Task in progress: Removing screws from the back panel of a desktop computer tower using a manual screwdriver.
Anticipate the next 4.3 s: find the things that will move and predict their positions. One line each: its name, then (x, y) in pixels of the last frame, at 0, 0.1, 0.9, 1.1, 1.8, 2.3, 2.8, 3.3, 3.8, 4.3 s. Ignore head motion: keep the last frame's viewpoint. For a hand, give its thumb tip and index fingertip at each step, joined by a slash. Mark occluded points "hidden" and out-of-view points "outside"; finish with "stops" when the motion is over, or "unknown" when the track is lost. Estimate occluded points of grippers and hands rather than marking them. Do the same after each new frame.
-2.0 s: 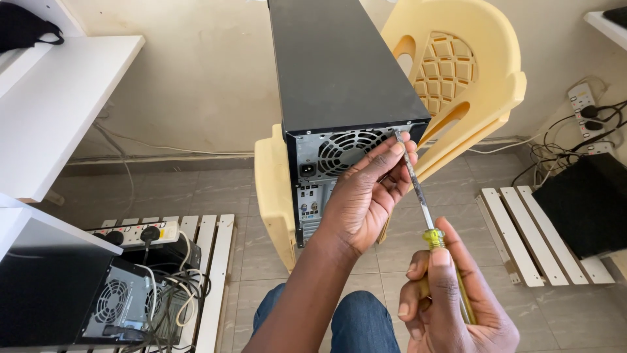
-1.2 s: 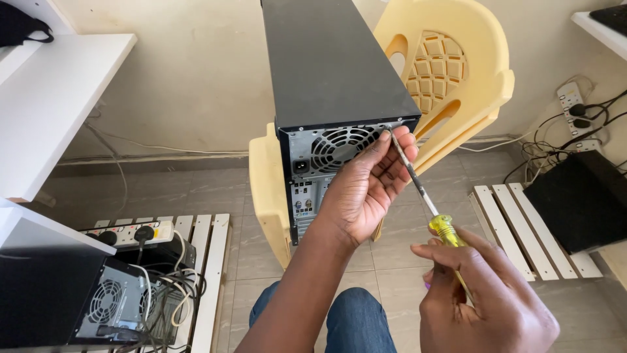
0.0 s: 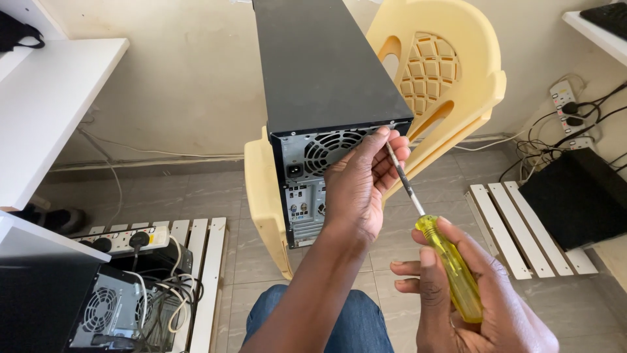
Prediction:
yellow-handled screwdriver: (427, 226) (430, 225) (419, 229) (423, 229) (422, 234) (426, 231) (431, 234) (440, 246) (454, 259) (460, 259)
left hand: (385, 129)/(395, 134) (385, 130)/(395, 134) (383, 138)/(399, 131) (385, 138)/(403, 132) (387, 145)/(410, 141) (399, 154)/(420, 156) (378, 135)/(398, 134) (383, 137)/(399, 137) (380, 142)/(399, 133) (383, 132)/(406, 129)
right hand: (432, 246)/(444, 218) (445, 250)/(445, 224) (439, 253)/(431, 225) (421, 237)/(440, 213) (420, 237)/(428, 213) (445, 254)/(433, 231) (429, 247)/(447, 219) (445, 259)/(455, 233) (462, 277)/(477, 248) (466, 281)/(480, 249)

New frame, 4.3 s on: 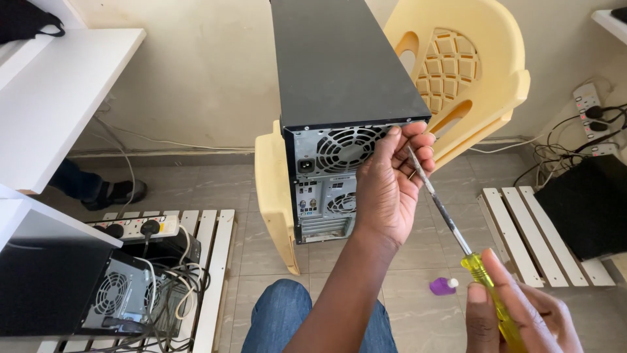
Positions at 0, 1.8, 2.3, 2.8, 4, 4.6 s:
yellow-handled screwdriver: (472, 262) hidden hidden hidden (396, 232) (387, 230)
left hand: (397, 128)/(422, 126) outside (87, 287)/(75, 271) (318, 148)/(278, 86) (323, 225)/(287, 171) (301, 220)/(291, 195)

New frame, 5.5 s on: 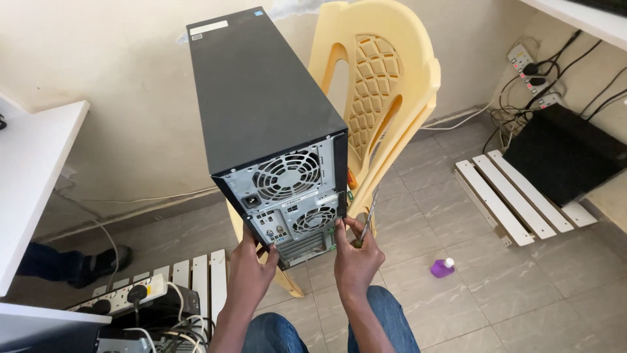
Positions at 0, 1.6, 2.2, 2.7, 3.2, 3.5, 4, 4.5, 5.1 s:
yellow-handled screwdriver: (362, 235) (340, 312) (344, 314) (355, 292) (368, 265) (378, 245) (362, 219) (359, 224) (320, 220)
left hand: (273, 247)/(261, 222) (285, 249)/(279, 238) (282, 247)/(280, 249) (255, 225)/(224, 196) (253, 224)/(226, 192) (278, 203)/(191, 147) (281, 193)/(219, 146) (262, 201)/(206, 177) (241, 194)/(188, 181)
right hand: (341, 222)/(343, 221) (332, 305)/(325, 299) (334, 303)/(329, 300) unknown

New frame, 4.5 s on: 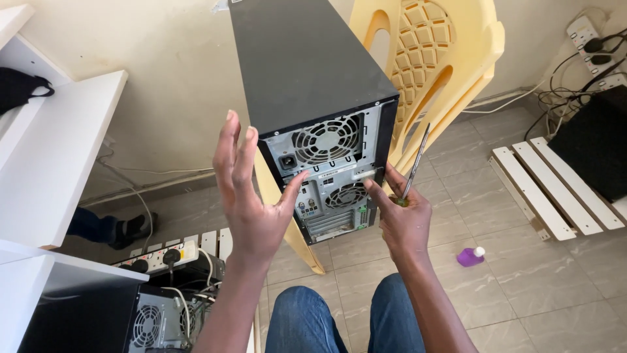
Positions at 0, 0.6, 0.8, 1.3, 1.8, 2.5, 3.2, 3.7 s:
yellow-handled screwdriver: (402, 199) (366, 190) (372, 195) (399, 186) (413, 185) (425, 192) (364, 330) (392, 293)
left hand: (307, 167)/(258, 135) (287, 159)/(237, 142) (280, 163)/(227, 123) (278, 137)/(235, 74) (296, 142)/(258, 106) (292, 170)/(233, 131) (358, 270)/(371, 283) (371, 213)/(390, 230)
right hand: (369, 181)/(387, 164) (331, 170)/(340, 145) (347, 175)/(357, 150) (363, 161)/(392, 149) (379, 165)/(390, 160) (395, 171)/(395, 163) (350, 329)/(347, 308) (387, 296)/(381, 265)

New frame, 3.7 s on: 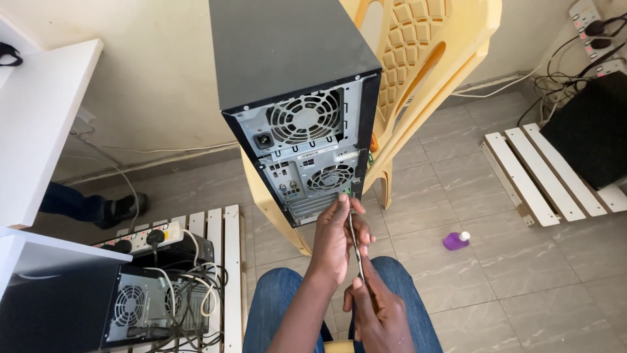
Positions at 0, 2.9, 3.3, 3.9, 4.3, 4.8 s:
black-handled screwdriver: hidden hidden (369, 71) (370, 254) (379, 245) (380, 243)
right hand: (357, 280)/(353, 249) (346, 120)/(347, 120) (368, 93)/(366, 90) (370, 270)/(378, 242) (374, 266)/(389, 241) (389, 271)/(388, 244)

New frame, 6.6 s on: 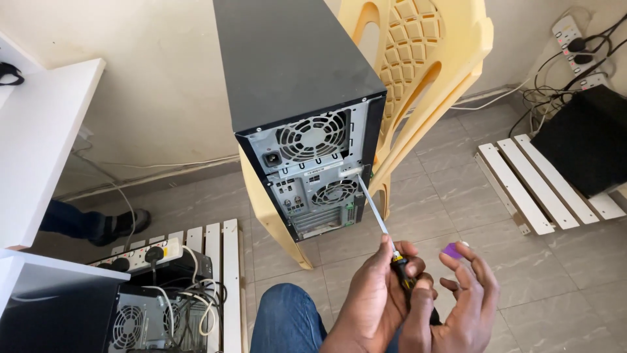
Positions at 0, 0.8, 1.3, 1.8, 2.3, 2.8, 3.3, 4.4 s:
left hand: (384, 236)/(413, 254) (377, 229)/(387, 263) (414, 253)/(419, 264) (394, 259)/(405, 248) (409, 259)/(409, 263) (395, 256)/(410, 252) (381, 246)/(396, 232) (356, 180)/(366, 177)
right hand: (433, 282)/(442, 254) (408, 348)/(432, 305) (409, 305)/(442, 320) (435, 290)/(399, 285) (406, 298)/(440, 262) (403, 291)/(414, 283) (409, 280)/(382, 288) (398, 289)/(415, 281)

